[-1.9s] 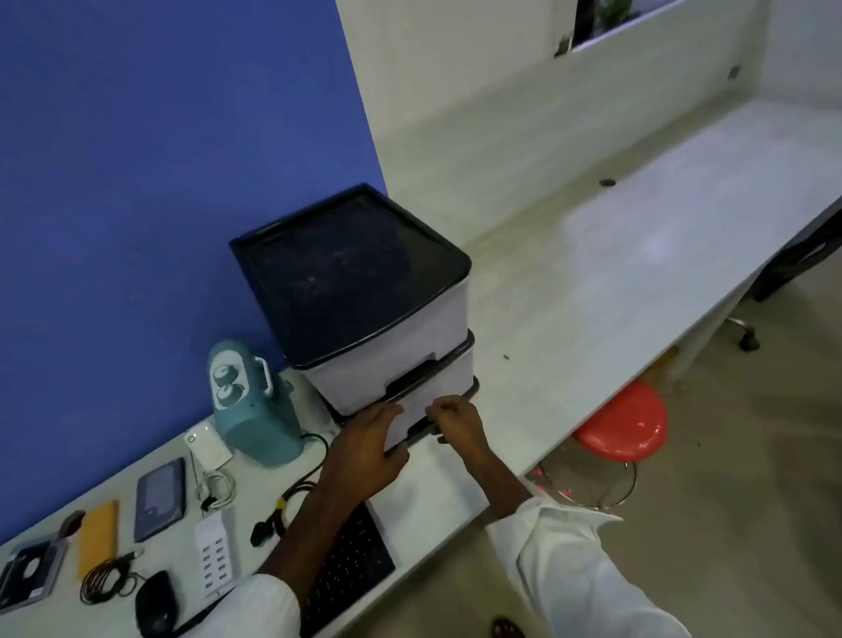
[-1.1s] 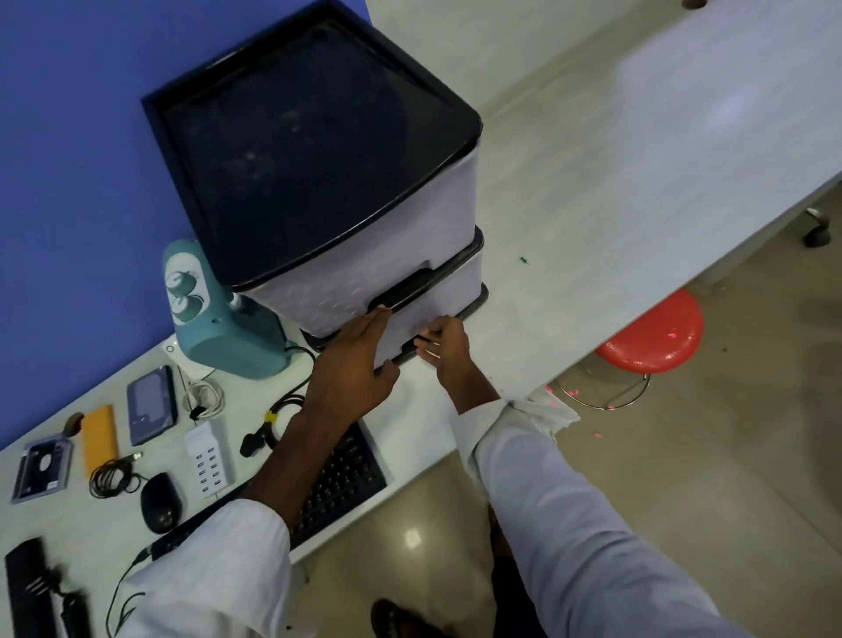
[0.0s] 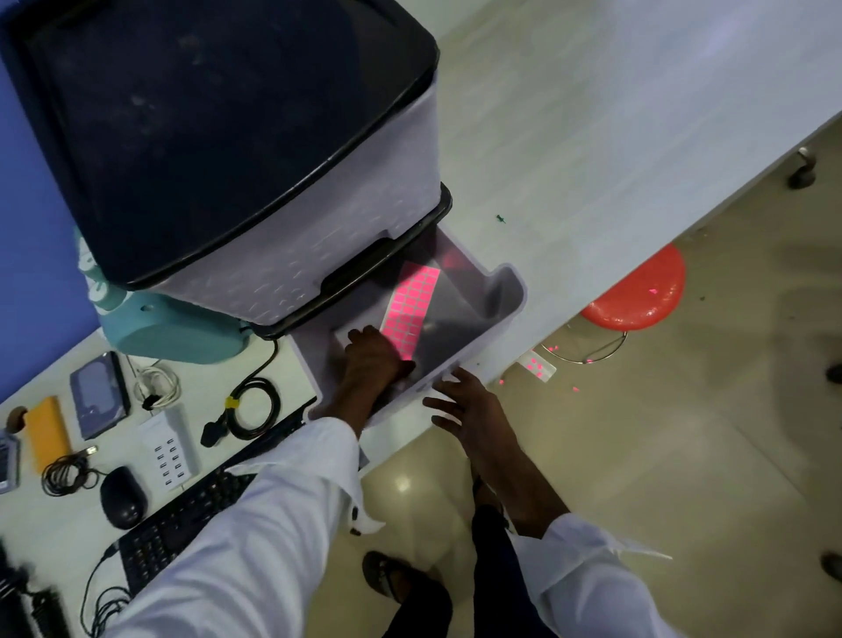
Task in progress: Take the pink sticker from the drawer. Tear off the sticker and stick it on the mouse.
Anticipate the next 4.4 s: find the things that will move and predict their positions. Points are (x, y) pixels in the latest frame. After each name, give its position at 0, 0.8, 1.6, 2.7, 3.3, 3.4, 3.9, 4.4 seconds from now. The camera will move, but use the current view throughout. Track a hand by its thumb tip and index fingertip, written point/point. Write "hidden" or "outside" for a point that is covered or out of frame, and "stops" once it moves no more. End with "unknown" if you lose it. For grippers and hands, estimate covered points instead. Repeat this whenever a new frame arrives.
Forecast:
lavender plastic drawer: (418, 329) (418, 329) (411, 284) hidden hidden hidden hidden hidden
sheet of pink stickers: (409, 312) (407, 307) (285, 405) (124, 472) (140, 464) (140, 462) (163, 454) (163, 449)
left hand: (415, 366)/(374, 338) (405, 352)/(391, 341) (252, 462)/(240, 449) (100, 516)/(87, 513) (116, 512)/(116, 502) (114, 512)/(116, 502) (107, 512)/(116, 502) (76, 515)/(80, 510)
right hand: (447, 383)/(445, 367) (440, 395)/(453, 378) (352, 344)/(369, 321) (117, 519)/(122, 510) (141, 505)/(129, 504) (141, 504)/(124, 505) (132, 511)/(120, 524) (153, 482)/(151, 479)

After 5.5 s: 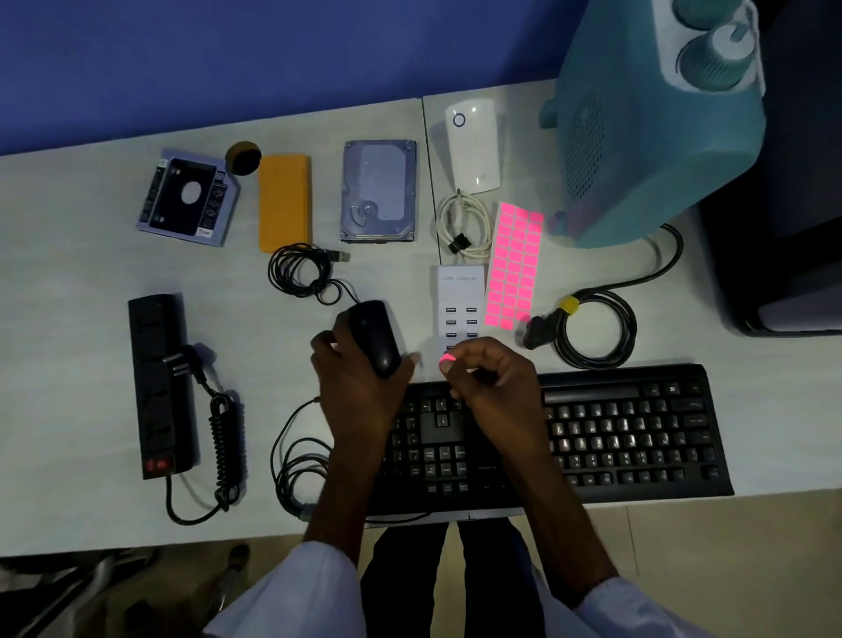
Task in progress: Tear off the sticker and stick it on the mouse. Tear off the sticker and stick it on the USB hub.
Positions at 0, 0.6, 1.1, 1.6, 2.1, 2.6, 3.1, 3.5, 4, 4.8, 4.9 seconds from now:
sheet of pink stickers: (512, 279) (512, 279) (512, 279) (512, 279) (512, 279) (512, 279) (468, 278) (464, 270) (460, 281) (360, 272) (360, 272)
black wired mouse: (374, 337) (344, 335) (347, 336) (343, 322) (364, 320) (354, 358) stops
small pink sticker: (447, 358) (350, 322) (341, 319) hidden hidden hidden hidden hidden hidden hidden hidden
left hand: (413, 356)/(351, 318) (327, 344)/(347, 310) (333, 346)/(351, 310) (352, 332)/(319, 280) (388, 338)/(353, 293) (463, 345)/(462, 317) (453, 323)/(457, 332) (448, 329)/(464, 328) (449, 330)/(465, 329) (508, 329)/(451, 280) (505, 328)/(446, 273)
right hand: (447, 364)/(448, 362) (358, 323)/(360, 316) (341, 319)/(350, 312) (379, 323)/(396, 302) (526, 323)/(541, 296) (496, 364)/(498, 342) (462, 372)/(462, 349) (462, 342)/(474, 326) (473, 334)/(470, 336) (510, 334)/(522, 308) (517, 332)/(522, 314)

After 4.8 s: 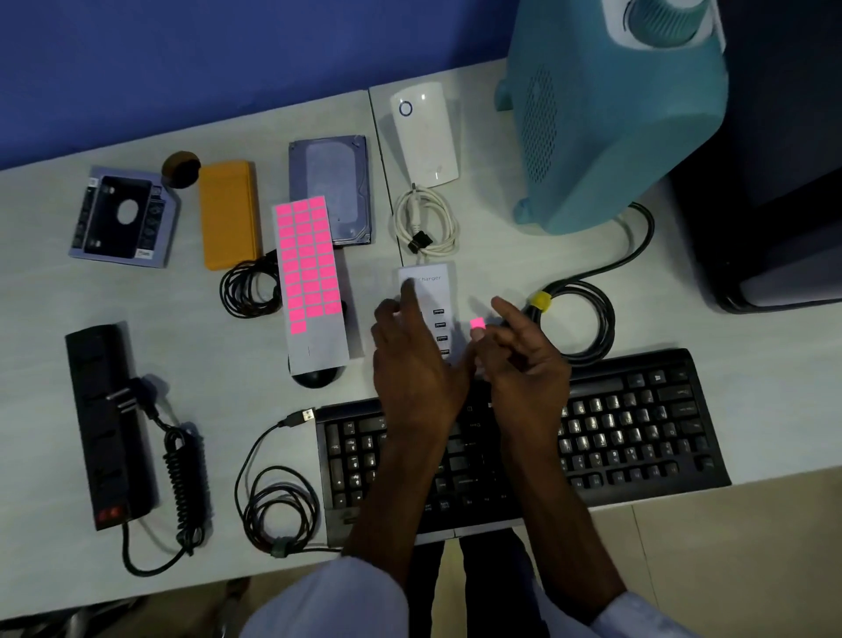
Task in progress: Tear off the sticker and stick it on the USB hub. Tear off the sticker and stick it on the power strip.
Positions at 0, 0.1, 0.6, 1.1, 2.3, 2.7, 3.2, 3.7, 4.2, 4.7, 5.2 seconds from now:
sheet of pink stickers: (311, 283) (311, 283) (311, 283) (311, 283) (311, 283) (311, 283) (303, 280) (310, 270) (325, 261) (335, 269) (346, 261)
white USB hub: (430, 313) (433, 312) (413, 323) (412, 330) (415, 290) (423, 300) (419, 308) stops
small pink sticker: (478, 324) (484, 324) (458, 312) (409, 313) hidden hidden hidden hidden hidden hidden hidden
left hand: (476, 330)/(412, 282) (475, 329)/(407, 275) (394, 335)/(417, 291) (396, 348)/(399, 342) (444, 300)/(379, 258) (441, 312)/(392, 266) (295, 335)/(263, 308) (291, 334)/(280, 311) (294, 308)/(293, 302) (301, 309)/(300, 303) (313, 322)/(304, 307)
right hand: (479, 336)/(490, 306) (486, 333)/(489, 313) (468, 311)/(465, 303) (414, 315)/(416, 302) (454, 333)/(482, 291) (448, 331)/(467, 284) (303, 336)/(326, 302) (314, 335)/(302, 323) (326, 327)/(309, 308) (337, 333)/(321, 311) (336, 337)/(323, 322)

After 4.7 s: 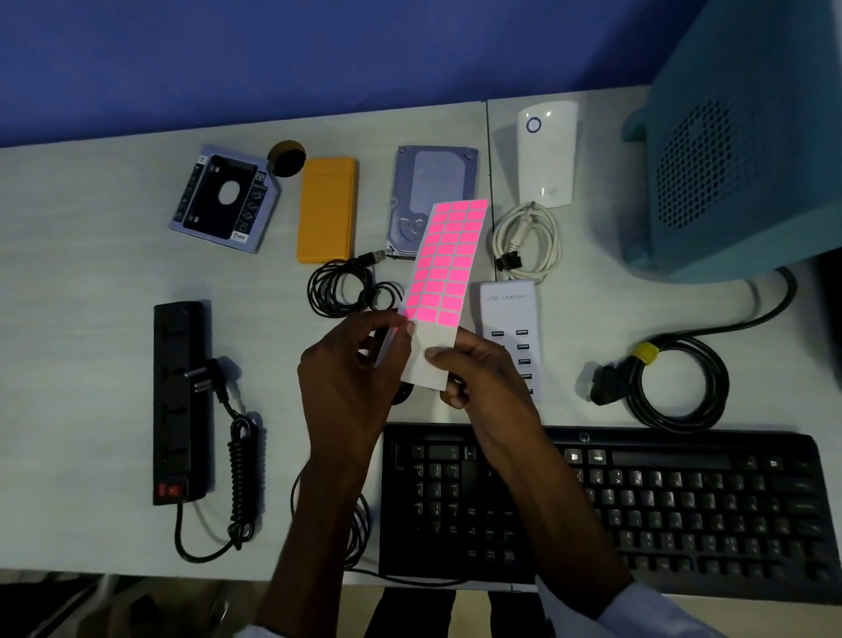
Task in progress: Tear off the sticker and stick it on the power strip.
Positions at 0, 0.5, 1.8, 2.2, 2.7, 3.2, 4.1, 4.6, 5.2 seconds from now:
black power strip: (179, 401) (179, 401) (179, 401) (172, 397) (168, 381) (223, 381) (250, 382) (251, 380) (240, 384)
small pink sticker: hidden hidden (253, 383) (249, 366) (242, 380) (207, 377) (226, 366) (229, 367) (235, 372)
left hand: (401, 324)/(399, 317) (412, 340)/(402, 322) (260, 413)/(207, 402) (238, 413)/(218, 415) (182, 393)/(145, 399) (189, 403)/(222, 379) (228, 400)/(240, 367) (236, 396)/(230, 365) (226, 408)/(209, 369)
right hand: (428, 353)/(418, 328) (428, 358)/(416, 340) (261, 382)/(261, 377) (255, 373)/(254, 369) (245, 380)/(248, 378) (214, 378)/(213, 371) (237, 371)/(234, 362) (237, 373)/(238, 360) (229, 379)/(265, 356)

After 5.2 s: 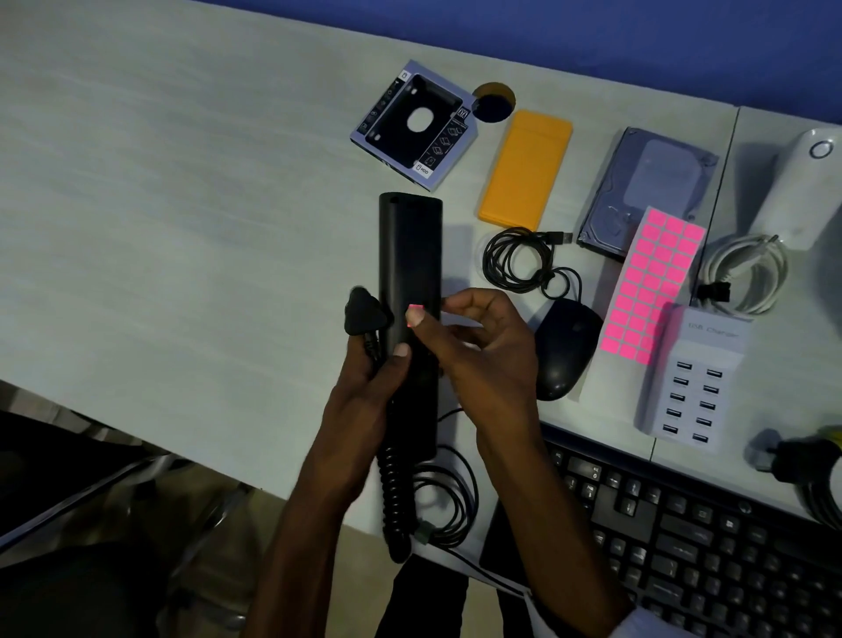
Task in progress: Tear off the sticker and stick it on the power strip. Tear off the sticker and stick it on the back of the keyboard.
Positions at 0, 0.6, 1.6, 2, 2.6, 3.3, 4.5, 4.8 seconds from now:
sheet of pink stickers: (643, 306) (643, 306) (643, 306) (643, 306) (660, 326) (646, 316) (627, 325) (634, 320)
black power strip: (410, 326) (351, 285) (341, 313) stops
small pink sticker: hidden hidden hidden hidden hidden hidden (709, 402) (805, 566)
left hand: (400, 347)/(385, 300) (347, 334)/(334, 263) (504, 335)/(453, 277) (636, 320)/(609, 272) (655, 330)/(630, 337) (674, 337)/(651, 355) (631, 318)/(607, 343) (805, 507)/(747, 519)
right hand: (413, 318)/(444, 306) (465, 356)/(468, 331) (686, 392)/(700, 367) (709, 405)/(726, 380) (652, 385)/(680, 364) (660, 384)/(669, 381) (709, 424)/(710, 422) (831, 600)/(818, 590)

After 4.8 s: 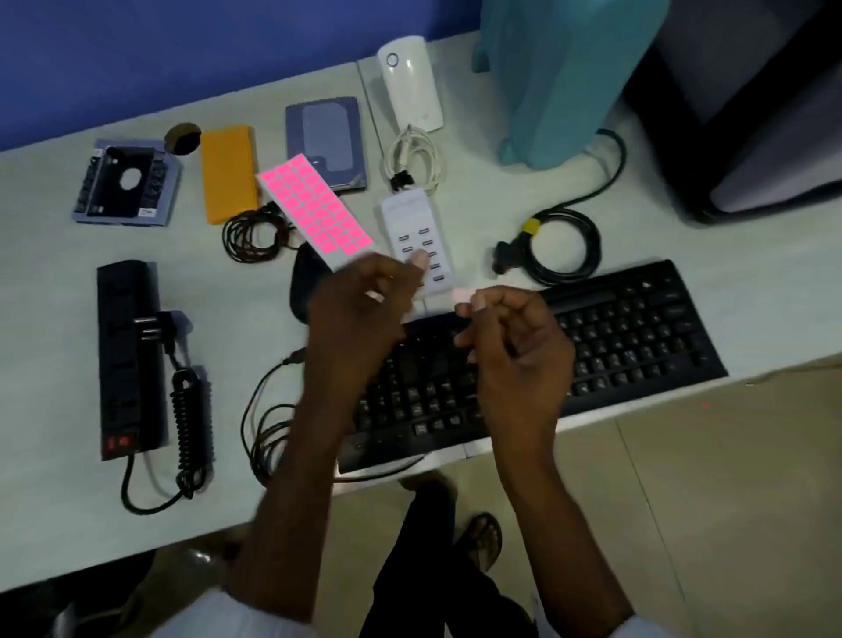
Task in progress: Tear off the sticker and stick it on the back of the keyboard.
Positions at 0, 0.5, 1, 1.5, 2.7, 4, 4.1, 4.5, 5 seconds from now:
black keyboard: (513, 364) (513, 364) (513, 364) (520, 363) (502, 253) (552, 336) (543, 353) (529, 359) (524, 358)
small pink sticker: (463, 296) (614, 416) (663, 447) (641, 458) (530, 245) hidden hidden hidden hidden
left hand: (424, 257)/(418, 292) (593, 411)/(594, 427) (638, 452)/(647, 456) (526, 456)/(513, 320) (486, 238)/(513, 190) (509, 373)/(558, 332) (512, 392)/(556, 353) (411, 467)/(327, 382) (398, 466)/(325, 383)
right hand: (487, 306)/(479, 306) (617, 446)/(613, 439) (666, 459)/(680, 446) (650, 465)/(650, 465) (543, 258)/(544, 250) (586, 358)/(586, 342) (582, 362)/(588, 356) (575, 392)/(573, 397) (566, 406)/(569, 424)

